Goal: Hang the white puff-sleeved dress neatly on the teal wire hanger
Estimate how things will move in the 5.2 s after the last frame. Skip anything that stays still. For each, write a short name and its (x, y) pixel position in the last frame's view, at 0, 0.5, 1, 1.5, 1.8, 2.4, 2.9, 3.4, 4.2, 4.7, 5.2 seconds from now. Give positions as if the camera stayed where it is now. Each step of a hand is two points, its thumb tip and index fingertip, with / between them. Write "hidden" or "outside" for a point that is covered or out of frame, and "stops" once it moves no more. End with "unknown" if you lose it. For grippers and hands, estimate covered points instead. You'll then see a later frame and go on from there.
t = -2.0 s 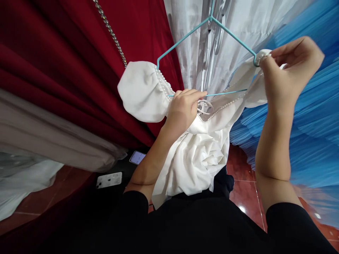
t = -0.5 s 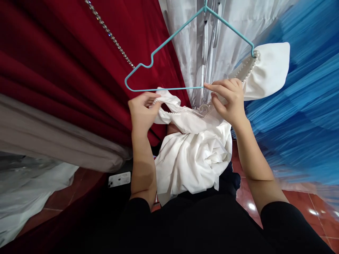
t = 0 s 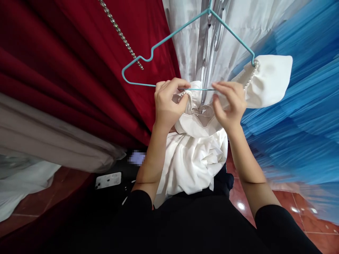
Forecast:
teal wire hanger: (206, 56) (206, 56) (202, 55) (204, 56) (208, 56) (213, 54) (209, 55) (210, 56) (209, 56) (206, 55) (206, 55)
left hand: (185, 92)/(190, 89) (187, 95)/(190, 97) (185, 96)/(188, 98) (187, 96)/(191, 99) (190, 95)/(192, 98) (189, 103)/(190, 106) (117, 83)/(104, 68) (118, 68)/(110, 51) (199, 90)/(209, 92) stops
right hand: (216, 94)/(210, 84) (266, 60)/(266, 55) (268, 67)/(269, 60) (243, 103)/(240, 102) (236, 89)/(233, 88) (229, 93)/(223, 91) (228, 94)/(224, 90) (229, 94)/(223, 90) (239, 97)/(241, 97) (274, 59)/(280, 63) (204, 100)/(201, 87)

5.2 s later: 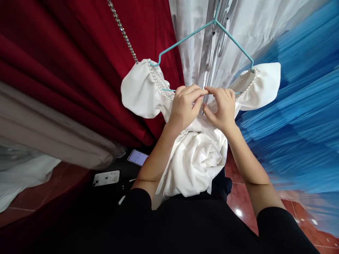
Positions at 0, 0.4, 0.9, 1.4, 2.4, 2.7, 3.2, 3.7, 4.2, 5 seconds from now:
white puff-sleeved dress: (196, 141) (189, 141) (191, 141) (195, 144) (193, 143) (193, 142) (196, 146) (189, 146) (202, 147) (193, 147)
teal wire hanger: (209, 61) (210, 61) (212, 61) (210, 60) (206, 60) (205, 59) (210, 61) (217, 65) (215, 68) (212, 66)
left hand: (200, 96)/(209, 98) (155, 65)/(146, 57) (131, 65)/(129, 73) (181, 92)/(187, 94) (179, 94)/(182, 93) (178, 92)/(183, 93) (182, 95)/(188, 95) (187, 98)/(191, 99) (190, 101)/(193, 101) (150, 113)/(147, 109)
right hand: (206, 103)/(203, 90) (207, 101)/(202, 93) (210, 101)/(205, 94) (211, 101)/(204, 94) (277, 66)/(273, 64) (267, 93)/(268, 89) (244, 110)/(244, 106) (216, 104)/(216, 106) (218, 105)/(218, 107) (214, 101)/(216, 103)

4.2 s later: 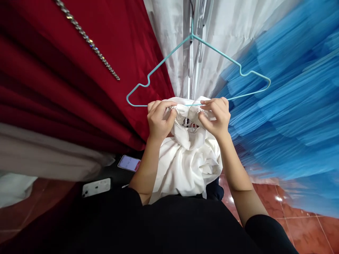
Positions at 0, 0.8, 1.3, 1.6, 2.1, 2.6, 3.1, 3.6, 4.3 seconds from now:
white puff-sleeved dress: (188, 152) (180, 153) (172, 153) (176, 152) (183, 146) (184, 145) (189, 142) (186, 146) (177, 144)
teal wire hanger: (195, 75) (190, 74) (192, 74) (190, 74) (191, 74) (188, 73) (189, 75) (189, 72) (185, 70)
left hand: (173, 107)/(176, 107) (133, 123)/(130, 119) (88, 79)/(73, 79) (137, 66)/(127, 65) (184, 106)/(192, 103) (179, 105)/(190, 107) (183, 107)/(193, 109) (180, 105)/(190, 107) (153, 89)/(145, 75)
right hand: (201, 110)/(201, 112) (197, 107)/(198, 110) (197, 108)/(199, 110) (197, 109)/(199, 112) (197, 109)/(198, 111) (232, 109)/(233, 108) (281, 72)/(281, 81) (236, 76)/(238, 77) (185, 103)/(180, 102)

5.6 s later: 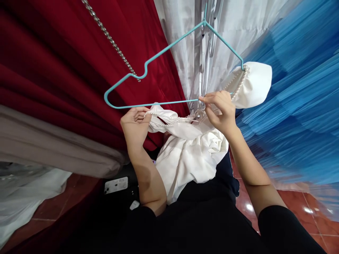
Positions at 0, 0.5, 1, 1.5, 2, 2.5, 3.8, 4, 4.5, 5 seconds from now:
white puff-sleeved dress: (193, 145) (196, 144) (196, 143) (196, 143) (199, 144) (191, 142) (197, 140) stops
teal wire hanger: (196, 68) (200, 66) (198, 66) (192, 65) (206, 65) (205, 65) stops
left hand: (150, 115)/(149, 112) (182, 104)/(187, 99) (181, 100)/(188, 101) (177, 100)/(183, 101) (185, 100)/(194, 99) (143, 111)/(130, 108) (199, 99)/(210, 101) stops
right hand: (208, 104)/(199, 101) (204, 105)/(197, 102) (244, 72)/(246, 68) (267, 69)/(269, 75) (226, 103)/(223, 100) (222, 98)/(218, 97) (268, 97)/(266, 95) (293, 79)/(298, 80) (260, 67)/(260, 64) (251, 65)/(254, 77)

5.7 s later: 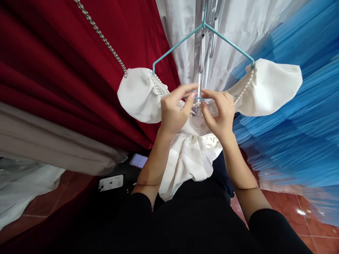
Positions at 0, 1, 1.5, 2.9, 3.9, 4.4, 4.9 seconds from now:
left hand: (192, 94)/(199, 91) (161, 108)/(159, 107) (188, 102)/(195, 99) (190, 102)/(199, 99) (131, 53)/(121, 62) (197, 102)/(205, 103) (195, 104)/(205, 106)
right hand: (204, 104)/(198, 95) (209, 104)/(200, 108) (209, 107)/(201, 104) (213, 107)/(210, 98) (213, 105)/(211, 105) (213, 105)/(211, 106) (290, 94)/(299, 91)

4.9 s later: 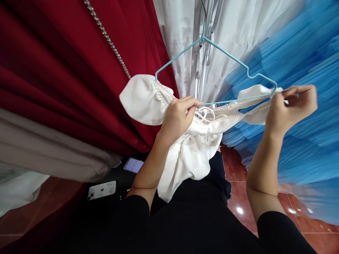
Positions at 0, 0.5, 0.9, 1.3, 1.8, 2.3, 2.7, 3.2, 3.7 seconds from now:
left hand: (193, 106)/(203, 109) (190, 105)/(200, 108) (189, 105)/(199, 107) (188, 105)/(198, 108) (188, 104)/(197, 107) (184, 100)/(193, 100) (143, 76)/(145, 69) (135, 90)/(130, 92) (181, 101)/(188, 100)
right hand: (277, 99)/(285, 97) (275, 85)/(281, 80) (272, 91)/(276, 86) (265, 76)/(269, 69) (249, 73)/(253, 71) (203, 109)/(198, 98) (206, 108)/(197, 101) (202, 110)/(194, 99) (200, 111)/(194, 101)

